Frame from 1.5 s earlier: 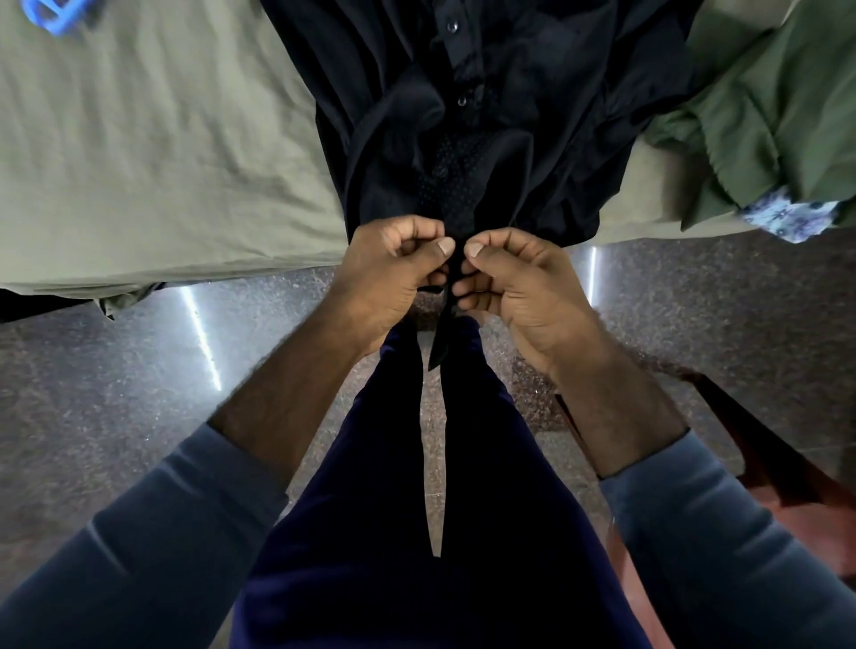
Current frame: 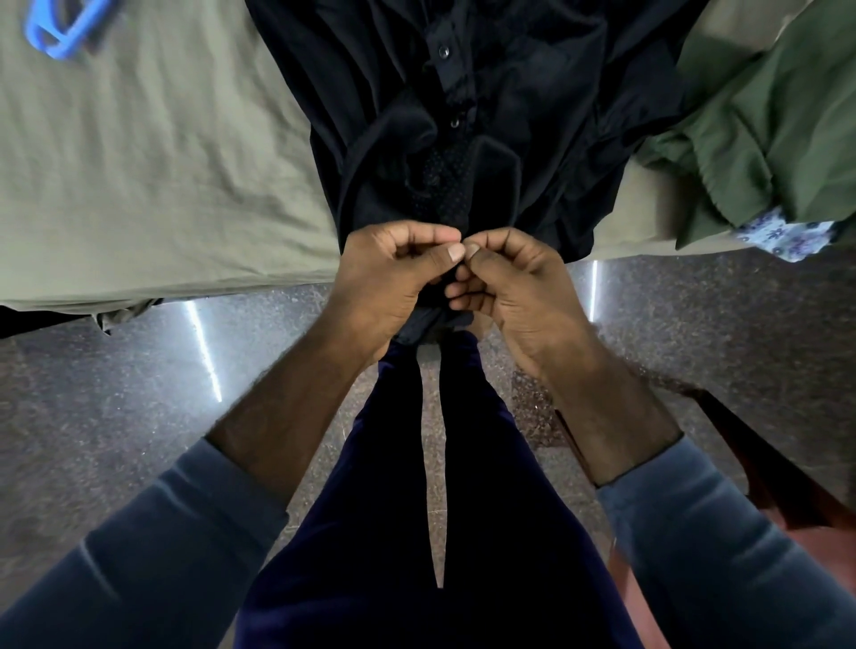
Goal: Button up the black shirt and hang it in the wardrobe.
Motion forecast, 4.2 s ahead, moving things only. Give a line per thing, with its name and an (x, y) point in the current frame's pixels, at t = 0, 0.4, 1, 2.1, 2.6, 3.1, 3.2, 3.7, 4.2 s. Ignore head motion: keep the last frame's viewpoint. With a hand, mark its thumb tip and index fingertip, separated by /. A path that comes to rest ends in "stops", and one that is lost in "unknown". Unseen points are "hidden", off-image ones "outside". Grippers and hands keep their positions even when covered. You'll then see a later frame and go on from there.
black shirt: (468, 114) (470, 110) (471, 113) (474, 105) (481, 97) (482, 95) (485, 92) (479, 41) (452, 95)
left hand: (459, 249)/(459, 234) (454, 251)/(449, 221) (471, 237)/(481, 208) (486, 223)/(494, 211) (493, 218)/(507, 201) (493, 223)/(502, 201) (493, 220)/(497, 198) (431, 159)/(426, 149) outside
right hand: (465, 251)/(458, 252) (470, 248)/(467, 247) (493, 238)/(493, 238) (500, 233)/(498, 225) (509, 220)/(510, 220) (516, 220)/(502, 222) (522, 206)/(505, 213) (494, 125)/(501, 133) outside

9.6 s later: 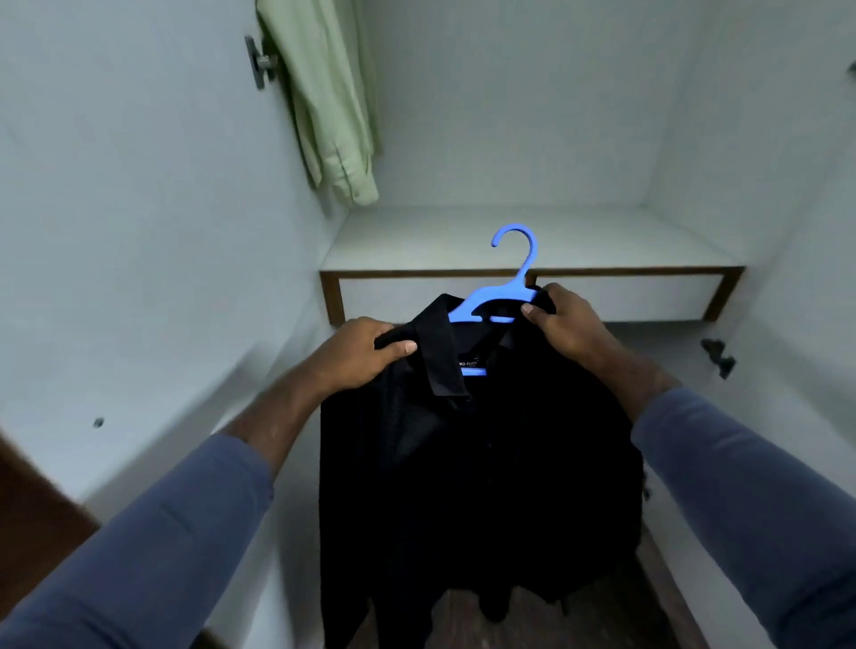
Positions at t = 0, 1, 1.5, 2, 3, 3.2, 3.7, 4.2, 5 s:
black shirt: (481, 468) (426, 47) outside outside outside outside outside outside outside
blue plastic hanger: (502, 294) outside outside outside outside outside outside outside outside
left hand: (413, 345)/(398, 360) outside outside outside outside outside outside outside outside
right hand: (525, 306)/(534, 310) outside outside outside outside outside outside outside outside

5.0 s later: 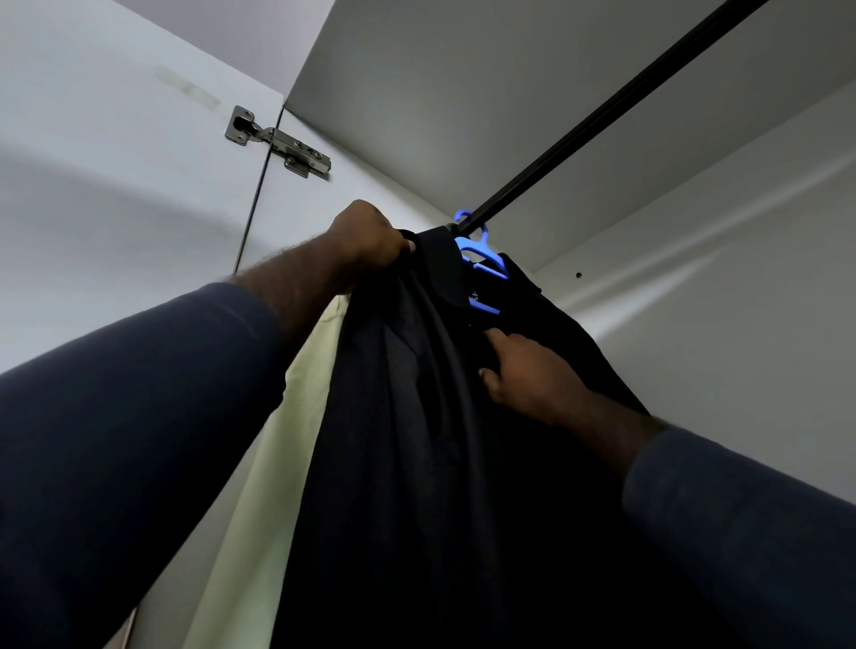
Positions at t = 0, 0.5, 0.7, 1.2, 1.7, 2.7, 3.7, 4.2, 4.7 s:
black shirt: (461, 475) (459, 457) (459, 452) (447, 454) (484, 519) outside outside outside outside
blue plastic hanger: (480, 250) (503, 235) (506, 232) (511, 237) (507, 235) (507, 235) (513, 212) (486, 174) (504, 239)
left hand: (413, 248)/(396, 256) (426, 228)/(399, 238) (448, 189)/(407, 198) (434, 244)/(414, 241) (373, 315)/(342, 317) (335, 577)/(322, 557) (435, 585)/(430, 540) (371, 394)/(391, 283) (206, 534)/(297, 471)
right hand: (478, 369)/(485, 343) (506, 336)/(509, 317) (522, 280)/(528, 291) (465, 256)/(461, 274) (493, 331)/(507, 296) (340, 429)/(385, 491) (630, 256)/(619, 297) (566, 437)/(555, 408) outside

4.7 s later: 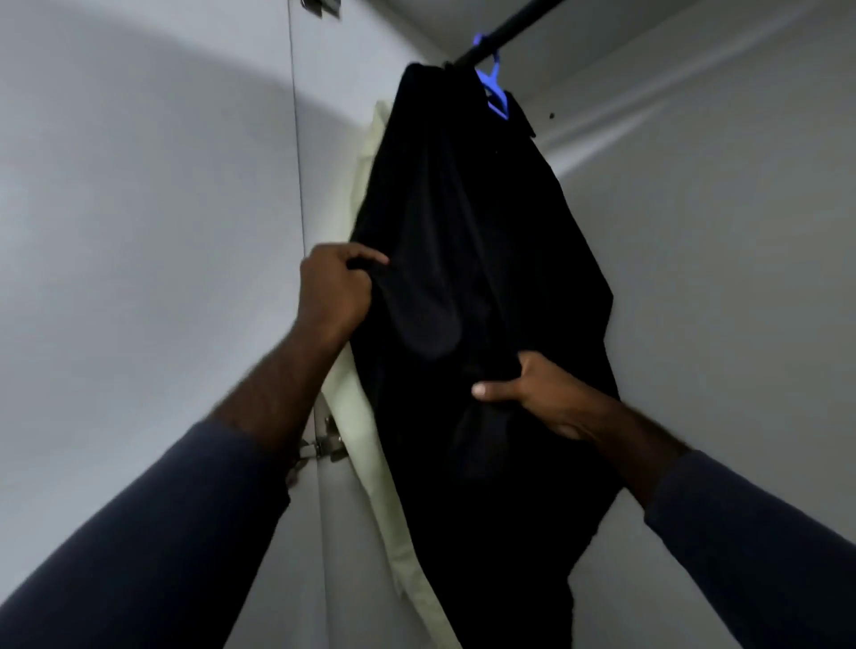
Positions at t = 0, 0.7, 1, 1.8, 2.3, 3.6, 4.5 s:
black shirt: (481, 348) (466, 340) (469, 322) (438, 286) (460, 288) (443, 304) (438, 353)
left hand: (349, 286)/(386, 258) (378, 279)/(339, 234) (533, 345)/(543, 302) (598, 334)/(601, 304) (539, 351)/(540, 321) (521, 386)/(527, 356) (513, 535)/(494, 499)
right hand: (475, 396)/(469, 374) (511, 505)/(529, 487) (513, 408)/(523, 385) (595, 301)/(611, 303) (645, 269)/(650, 256) (574, 417)/(569, 382) (490, 519)/(495, 475)

